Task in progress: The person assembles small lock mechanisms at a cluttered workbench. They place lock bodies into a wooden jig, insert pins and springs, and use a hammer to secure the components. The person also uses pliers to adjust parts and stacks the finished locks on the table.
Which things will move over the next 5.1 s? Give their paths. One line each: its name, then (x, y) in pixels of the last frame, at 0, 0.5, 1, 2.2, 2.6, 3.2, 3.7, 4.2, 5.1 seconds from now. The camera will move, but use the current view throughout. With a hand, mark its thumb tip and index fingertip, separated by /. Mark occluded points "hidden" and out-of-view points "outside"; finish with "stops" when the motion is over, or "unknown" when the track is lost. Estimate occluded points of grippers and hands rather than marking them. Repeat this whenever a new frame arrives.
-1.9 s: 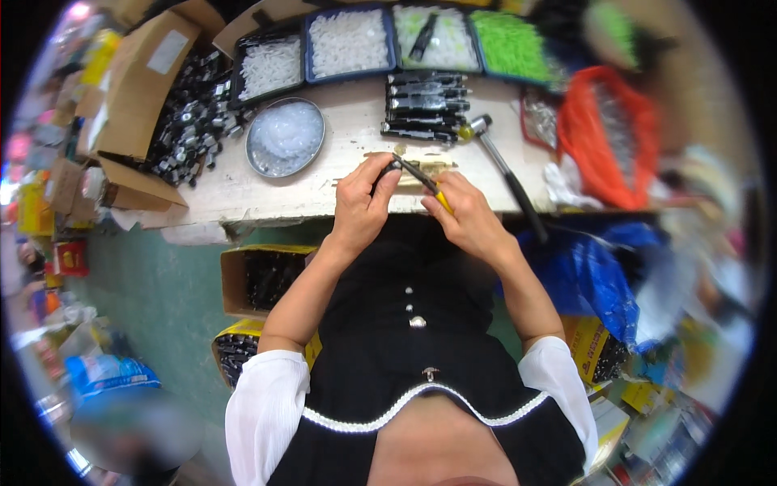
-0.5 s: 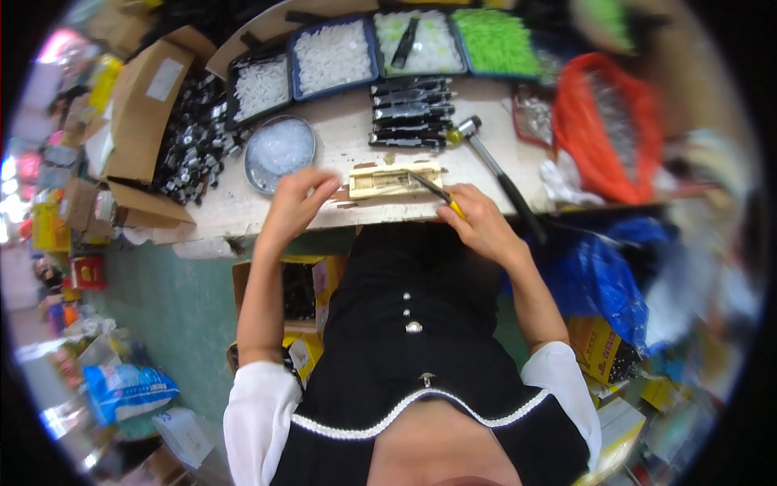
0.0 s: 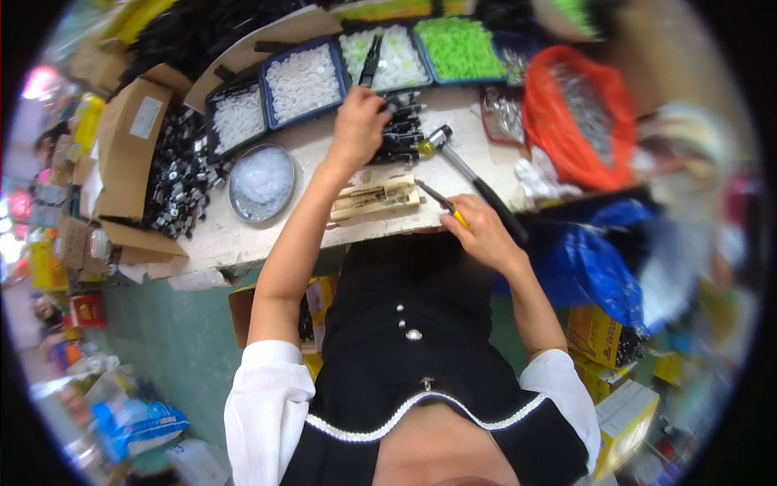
yellow-handled pliers: (446, 204) (407, 204) (407, 215) (415, 230) (408, 199) (396, 218) (398, 220) (402, 219) (405, 232)
black lock body: (392, 107) (354, 196) (355, 237) hidden hidden hidden hidden hidden hidden
black lock body: hidden hidden hidden (388, 129) (339, 201) (350, 230) (352, 231) (348, 224) (349, 244)
left hand: (388, 117)/(384, 106) (363, 193)/(368, 180) (367, 205)/(376, 210) (386, 139)/(382, 124) (337, 174)/(347, 159) (350, 184)/(363, 194) (356, 189)/(367, 202) (363, 217)/(364, 203) (364, 223)/(372, 220)
right hand: (445, 220)/(452, 218) (403, 220)/(414, 214) (408, 234)/(418, 229) (418, 247)/(429, 238) (407, 218)/(417, 210) (397, 237)/(411, 229) (398, 240)/(411, 230) (401, 238)/(416, 233) (403, 250)/(417, 243)

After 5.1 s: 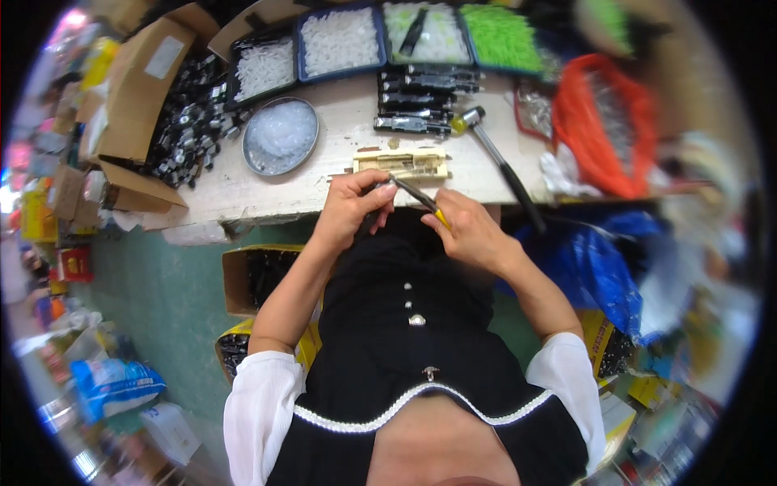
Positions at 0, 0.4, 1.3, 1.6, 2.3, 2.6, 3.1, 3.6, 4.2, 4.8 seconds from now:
yellow-handled pliers: (429, 204) (424, 212) (455, 208) (446, 203) (456, 171) (442, 166) (438, 174) (425, 203) (423, 202) (450, 188)
black lock body: (371, 209) (365, 230) hidden hidden hidden hidden hidden hidden hidden hidden
black lock body: hidden hidden hidden hidden (376, 125) (390, 148) (390, 160) (364, 219) hidden hidden
left hand: (390, 188)/(397, 187) (373, 201)/(388, 214) (292, 269)/(284, 275) (414, 124)/(413, 110) (377, 105)/(387, 94) (399, 148)/(402, 131) (404, 159)/(401, 144) (378, 193)/(391, 201) (391, 133)/(386, 117) (396, 74)/(398, 55)
right hand: (425, 223)/(440, 217) (427, 232)/(439, 222) (456, 226)/(467, 218) (447, 220)/(460, 212) (450, 188)/(457, 183) (437, 182)/(443, 176) (434, 190)/(440, 183) (427, 224)/(436, 213) (429, 220)/(441, 211) (450, 207)/(461, 203)

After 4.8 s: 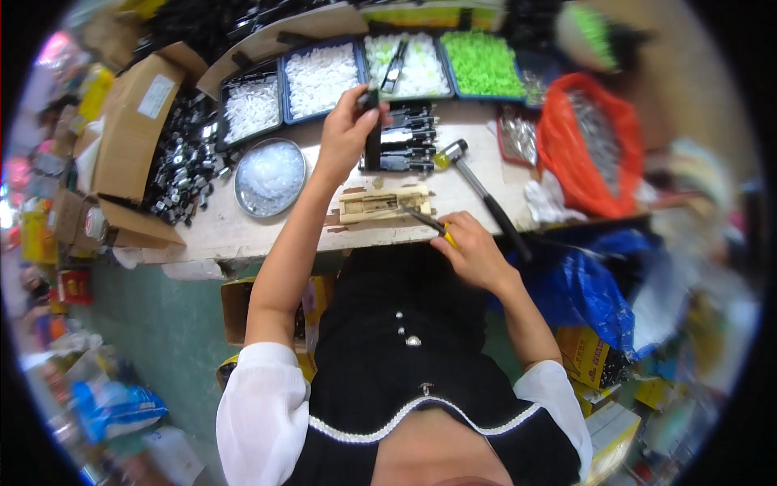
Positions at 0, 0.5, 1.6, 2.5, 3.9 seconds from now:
yellow-handled pliers: (435, 225) (420, 210) (398, 249) (422, 240) (416, 235)
black lock body: (371, 131) (365, 203) (346, 275) hidden hidden
black lock body: hidden hidden hidden (409, 113) (356, 250)
left hand: (377, 115)/(378, 94) (379, 201)/(383, 188) (351, 259)/(364, 263) (403, 133)/(403, 118) (372, 223)/(384, 230)
right hand: (435, 243)/(446, 238) (415, 227)/(424, 221) (405, 268)/(415, 255) (425, 259)/(436, 249) (414, 253)/(426, 245)

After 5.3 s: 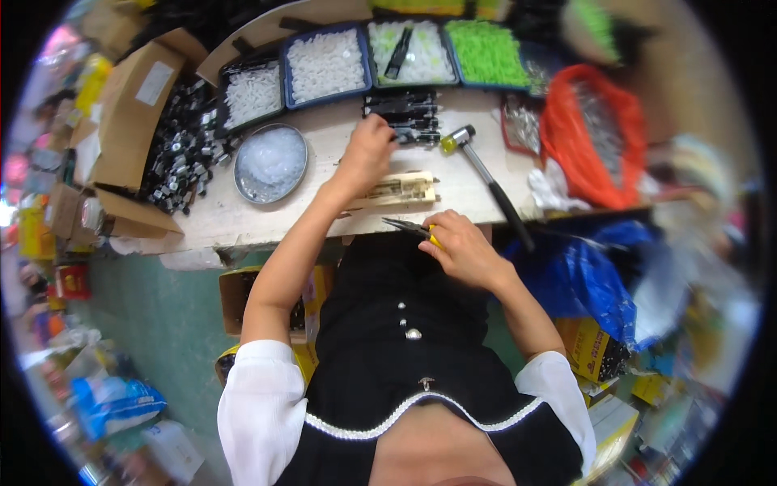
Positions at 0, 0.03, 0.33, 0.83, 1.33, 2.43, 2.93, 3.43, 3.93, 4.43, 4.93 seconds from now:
yellow-handled pliers: (419, 230) (417, 229) (425, 198) (428, 196) (423, 211) (403, 240) (411, 244) (413, 235) (426, 208) stops
black lock body: (406, 139) (401, 139) (358, 172) (379, 185) (370, 203) hidden hidden hidden hidden hidden hidden
black lock body: hidden hidden (399, 139) (399, 139) (399, 139) (399, 139) (402, 141) (348, 161) (369, 196) (373, 203) (372, 205)
left hand: (393, 145)/(395, 136) (385, 140)/(386, 133) (349, 149)/(360, 141) (386, 189)/(392, 171) (385, 198)/(389, 189) (342, 201)/(342, 190) (411, 145)/(413, 130) (354, 147)/(360, 122) (384, 194)/(389, 172) (389, 199)/(393, 184) (388, 200)/(391, 186)
right hand: (424, 248)/(433, 239) (422, 247)/(432, 238) (424, 218)/(431, 211) (426, 211)/(424, 198) (421, 229)/(432, 226) (412, 258)/(422, 249) (415, 259)/(426, 250) (417, 253)/(428, 245) (421, 225)/(426, 220) stops

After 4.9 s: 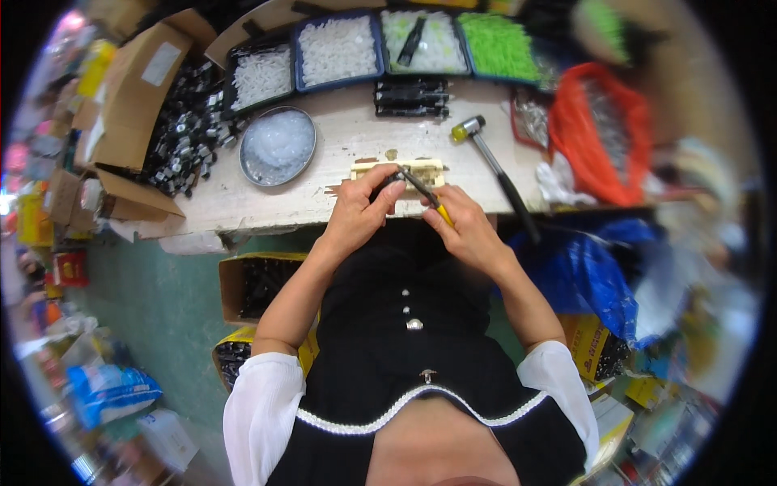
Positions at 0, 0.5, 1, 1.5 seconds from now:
yellow-handled pliers: (431, 199) (434, 214) (431, 212) (422, 214)
black lock body: (384, 187) (373, 224) (368, 229) (356, 236)
left hand: (398, 185)/(401, 171) (393, 203)/(404, 209) (383, 189)/(399, 206) (369, 203)/(386, 216)
right hand: (426, 216)/(433, 211) (437, 231)/(444, 221) (429, 230)/(433, 219) (421, 234)/(431, 224)

